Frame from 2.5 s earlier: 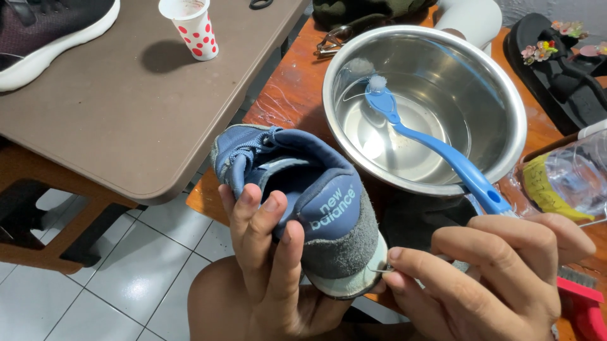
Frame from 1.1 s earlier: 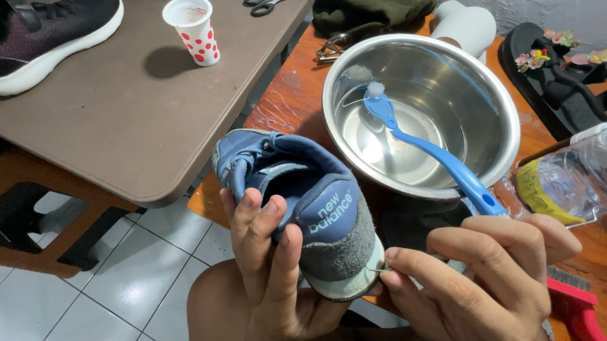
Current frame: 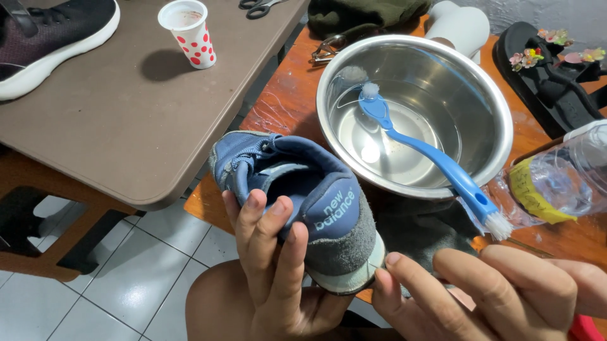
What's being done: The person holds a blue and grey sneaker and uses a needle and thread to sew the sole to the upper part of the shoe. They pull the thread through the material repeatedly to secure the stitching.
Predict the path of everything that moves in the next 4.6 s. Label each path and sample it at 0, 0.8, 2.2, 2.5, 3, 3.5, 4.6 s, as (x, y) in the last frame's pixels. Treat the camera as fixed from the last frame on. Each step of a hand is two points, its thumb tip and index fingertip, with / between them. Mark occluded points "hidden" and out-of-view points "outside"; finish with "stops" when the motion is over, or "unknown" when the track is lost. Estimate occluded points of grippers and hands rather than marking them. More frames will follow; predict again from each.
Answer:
thin metal hooked needle tool: (460, 296) (458, 273) (462, 268) (467, 264) (460, 264) (458, 257) (459, 256)
left hand: (353, 276)/(298, 230) (357, 276)/(288, 230) (336, 269)/(280, 231) (333, 267)/(278, 231) (337, 272)/(283, 230) (341, 268)/(283, 230) (363, 283)/(286, 232)
right hand: (376, 279)/(400, 257) (386, 261)/(396, 254) (393, 247)/(400, 250) (393, 258)/(404, 246) (384, 261)/(399, 255) (390, 245)/(396, 248) (389, 247)/(396, 246)

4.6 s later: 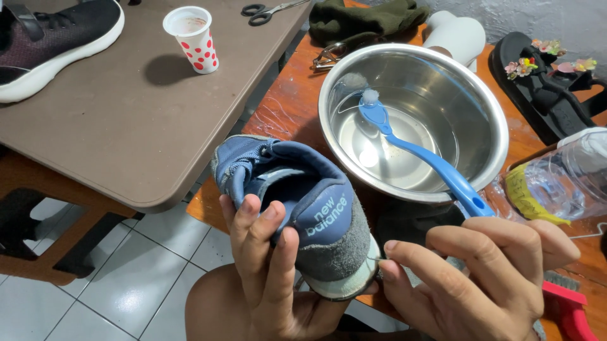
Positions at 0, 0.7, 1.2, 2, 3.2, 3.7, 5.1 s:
thin metal hooked needle tool: (457, 259) (459, 262) (457, 255) (457, 268) (443, 271) stops
left hand: (364, 284)/(291, 234) (337, 267)/(291, 234) (347, 276)/(288, 236) (365, 289)/(293, 232) (349, 274)/(304, 232) (348, 274)/(302, 231) (353, 271)/(312, 230)
right hand: (390, 250)/(396, 249) (385, 259)/(399, 251) (387, 243)/(398, 250) (387, 272)/(398, 256) (370, 275)/(387, 268) (374, 271)/(390, 268) (369, 275)/(386, 267)

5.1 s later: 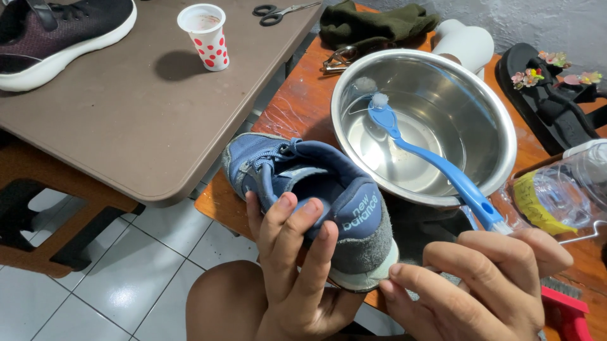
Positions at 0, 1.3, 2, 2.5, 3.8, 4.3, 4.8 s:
blue and grey New Balance sneaker: (315, 201) (281, 221) (281, 219) (269, 213) (266, 213) stops
thin metal hooked needle tool: (453, 275) (458, 284) (454, 299) (465, 294) (460, 271) stops
left hand: (366, 270)/(329, 228) (357, 267)/(356, 243) (356, 263)/(354, 242) (344, 258)/(336, 234) (352, 264)/(340, 229) stops
right hand: (382, 274)/(398, 267) (398, 279)/(407, 274) (387, 302)/(403, 272) (423, 275)/(451, 268) (385, 268)/(388, 263) (383, 269)/(392, 263) (385, 264)/(396, 259)

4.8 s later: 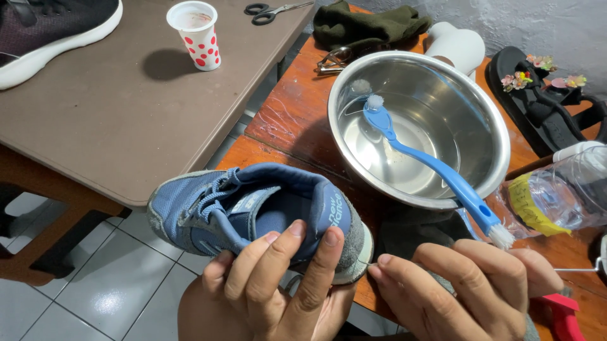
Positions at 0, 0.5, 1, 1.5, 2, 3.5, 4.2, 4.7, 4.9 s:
blue and grey New Balance sneaker: (260, 217) (260, 218) (260, 217) (261, 217) (261, 218) outside outside outside outside
thin metal hooked needle tool: (460, 270) (456, 271) (460, 271) (457, 272) (462, 273) outside outside outside outside
left hand: (350, 271)/(336, 234) (357, 272)/(335, 235) (342, 264)/(337, 233) (353, 275)/(337, 234) (357, 272)/(335, 235) outside outside outside outside
right hand: (384, 267)/(394, 262) (381, 268)/(389, 265) (379, 266)/(391, 265) (382, 272)/(393, 264) (381, 270)/(393, 266) outside outside outside outside

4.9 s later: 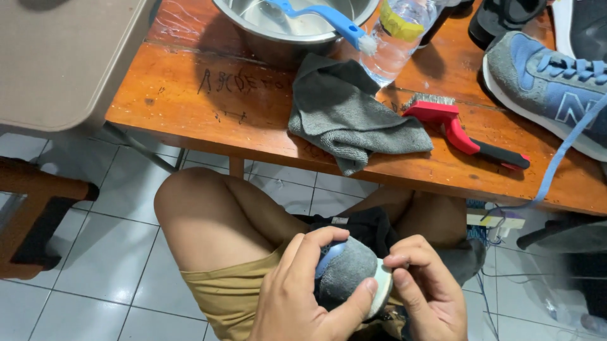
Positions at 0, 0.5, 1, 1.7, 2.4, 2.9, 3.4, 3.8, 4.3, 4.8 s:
blue and grey New Balance sneaker: (349, 275) (339, 253) (337, 253) (343, 258) (330, 263) stops
thin metal hooked needle tool: (410, 269) (401, 256) (410, 275) (399, 264) (411, 264) (418, 274) (410, 272) stops
left hand: (371, 288)/(349, 236) (346, 251)/(334, 223) (350, 259)/(334, 219) (346, 287)/(334, 223) (347, 289)/(339, 234) (343, 280)/(333, 233) (347, 279)/(335, 234) stops
right hand: (399, 269)/(386, 265) (392, 252)/(371, 246) (391, 274)/(389, 270) (356, 288)/(368, 237) (391, 285)/(391, 247) (406, 270)/(400, 262) (392, 284)/(376, 273) (394, 277)/(373, 271) stops

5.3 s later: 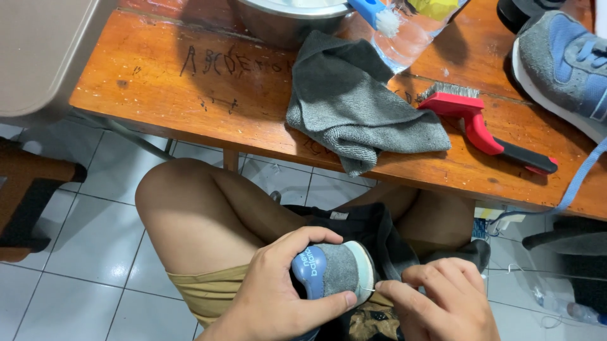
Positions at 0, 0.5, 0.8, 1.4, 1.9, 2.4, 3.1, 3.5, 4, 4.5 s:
blue and grey New Balance sneaker: (332, 273) (332, 273) (333, 274) (333, 274) (332, 272) (330, 271) (328, 269) (333, 277) (453, 330) outside
thin metal hooked needle tool: (423, 287) (423, 287) (424, 287) (425, 286) (427, 280) (427, 278) (430, 278) (434, 276) (473, 277) outside
left hand: (352, 298)/(340, 243) (352, 297)/(340, 242) (353, 299)/(341, 244) (353, 298)/(341, 244) (353, 298)/(339, 243) (351, 294)/(337, 241) (349, 292)/(334, 239) (350, 301)/(341, 246) outside/(477, 282) outside
right hand: (402, 293)/(380, 284) (397, 301)/(379, 284) (394, 303)/(379, 284) (403, 289)/(380, 284) (394, 287)/(379, 283) (390, 283)/(377, 280) (384, 277)/(375, 276) (407, 268)/(398, 267) (466, 282)/(472, 276) outside

